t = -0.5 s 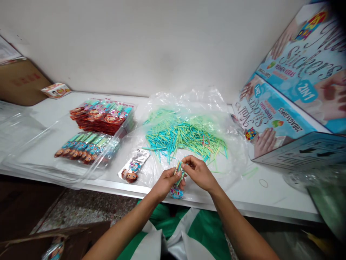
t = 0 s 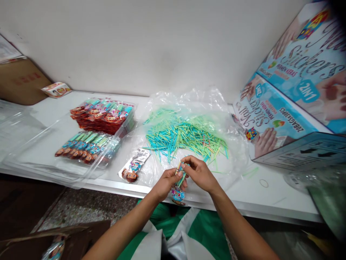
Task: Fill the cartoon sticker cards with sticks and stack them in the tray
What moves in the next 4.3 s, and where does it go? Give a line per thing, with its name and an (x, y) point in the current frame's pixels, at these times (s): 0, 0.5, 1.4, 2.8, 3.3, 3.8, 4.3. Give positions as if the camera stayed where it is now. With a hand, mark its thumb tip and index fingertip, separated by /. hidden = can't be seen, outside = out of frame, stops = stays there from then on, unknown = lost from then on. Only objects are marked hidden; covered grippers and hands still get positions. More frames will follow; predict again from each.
cartoon card packet with blue and green sticks: (178, 188) (177, 193) (176, 191) (156, 169) (153, 168) (155, 165) (85, 147)
left hand: (183, 173)/(186, 179) (182, 175)/(188, 180) (182, 175)/(188, 177) (159, 165)/(162, 162) (155, 165)/(158, 161) (148, 168)/(152, 166) (89, 139)/(87, 134)
right hand: (183, 166)/(181, 164) (185, 168)/(179, 160) (184, 166)/(183, 167) (197, 148)/(194, 147) (165, 170)/(164, 167) (169, 167)/(164, 165) (185, 161)/(184, 160)

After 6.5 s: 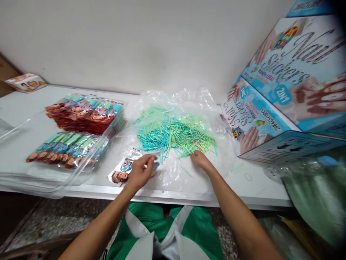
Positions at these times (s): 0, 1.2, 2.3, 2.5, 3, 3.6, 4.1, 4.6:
cartoon card packet: (129, 167) (162, 178) stops
bunch of green sticks: hidden hidden (190, 149) (187, 158) (186, 164) (199, 153) (185, 166) (178, 168)
left hand: (153, 159)/(156, 158) (163, 170)/(165, 173) stops
right hand: (193, 153)/(194, 157) (185, 145)/(187, 144) (193, 152)/(193, 151) (191, 157)/(192, 157) (190, 167)/(192, 163) (203, 156)/(202, 154) (192, 170)/(192, 168) (186, 173)/(185, 171)

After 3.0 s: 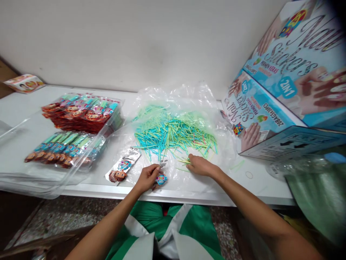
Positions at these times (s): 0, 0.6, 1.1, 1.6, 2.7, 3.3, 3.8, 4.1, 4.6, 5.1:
cartoon card packet: (161, 177) (160, 177) (160, 176) (160, 177) (160, 177) (162, 174) (167, 178) (167, 181) stops
bunch of green sticks: (184, 162) (197, 151) (183, 164) (176, 167) (193, 161) (188, 160) (178, 166) (179, 165) (178, 166) (178, 169)
left hand: (160, 168)/(162, 172) (159, 168)/(162, 171) (160, 168)/(162, 172) (159, 168)/(162, 172) (159, 169)/(162, 171) (163, 164)/(166, 167) (172, 168)/(174, 170) (175, 170)/(175, 172) (173, 171)/(176, 172) (174, 174)/(173, 177)
right hand: (188, 165)/(190, 161) (202, 154)/(201, 152) (190, 168)/(190, 166) (184, 171)/(183, 169) (191, 160)/(188, 162) (186, 162)/(182, 164) (177, 169)/(174, 170) (178, 169)/(175, 169) (178, 173)/(174, 165) (177, 176)/(173, 158)

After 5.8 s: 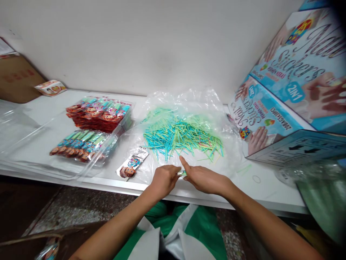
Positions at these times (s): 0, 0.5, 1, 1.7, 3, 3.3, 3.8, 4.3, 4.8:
cartoon card packet: (178, 177) (177, 189) (177, 186) (180, 188) (180, 190) (180, 190) (180, 193) (180, 194) (179, 190)
bunch of green sticks: (183, 174) (183, 174) (179, 165) (182, 166) (183, 169) (183, 170) (183, 173) stops
left hand: (178, 175)/(182, 170) (186, 176)/(186, 179) (183, 170)/(184, 174) (185, 171)/(187, 175) (186, 172)/(187, 176) (185, 172)/(187, 177) (186, 172)/(190, 178) (185, 173)/(191, 179) (185, 173)/(188, 178)
right hand: (187, 179)/(180, 157) (184, 172)/(175, 157) (185, 162)/(184, 166) (189, 165)/(185, 165) (188, 163)/(186, 162) (186, 164)/(185, 164) (185, 164)/(182, 164) (185, 166)/(183, 167) (185, 165)/(184, 167)

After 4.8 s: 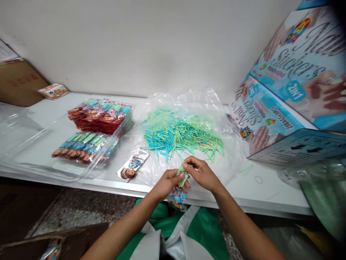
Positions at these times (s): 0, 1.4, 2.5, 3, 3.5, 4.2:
cartoon card packet: (180, 191) (177, 165) (171, 165) (88, 141) (92, 149) (96, 148)
bunch of green sticks: (183, 176) (178, 164) (172, 163) (92, 132) hidden hidden
left hand: (185, 174)/(188, 179) (177, 176)/(176, 159) (167, 166)/(172, 164) (85, 132)/(85, 129) (95, 139)/(93, 137) (133, 153)/(130, 154)
right hand: (185, 166)/(184, 168) (190, 159)/(187, 158) (184, 160)/(180, 154) (189, 158)/(187, 152) (193, 153)/(188, 153) (191, 166)/(190, 168)

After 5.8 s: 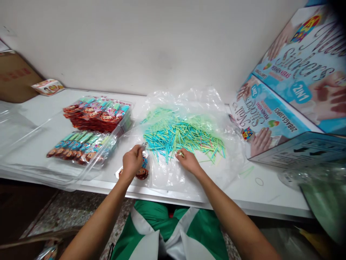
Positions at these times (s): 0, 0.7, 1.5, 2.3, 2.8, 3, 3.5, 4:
cartoon card packet: hidden (130, 156) (131, 130) (175, 203) (173, 202) (172, 196) (188, 164) (181, 166)
bunch of blue and green sticks: hidden (182, 138) (200, 147) (200, 154) (202, 153) (201, 154) (191, 166) (196, 167)
right hand: (176, 155)/(177, 155) (180, 141)/(182, 142) (198, 149)/(196, 148) (199, 154)/(196, 152) (200, 153)/(197, 153) (198, 156)/(195, 155) (189, 169)/(185, 167) (194, 170)/(191, 170)

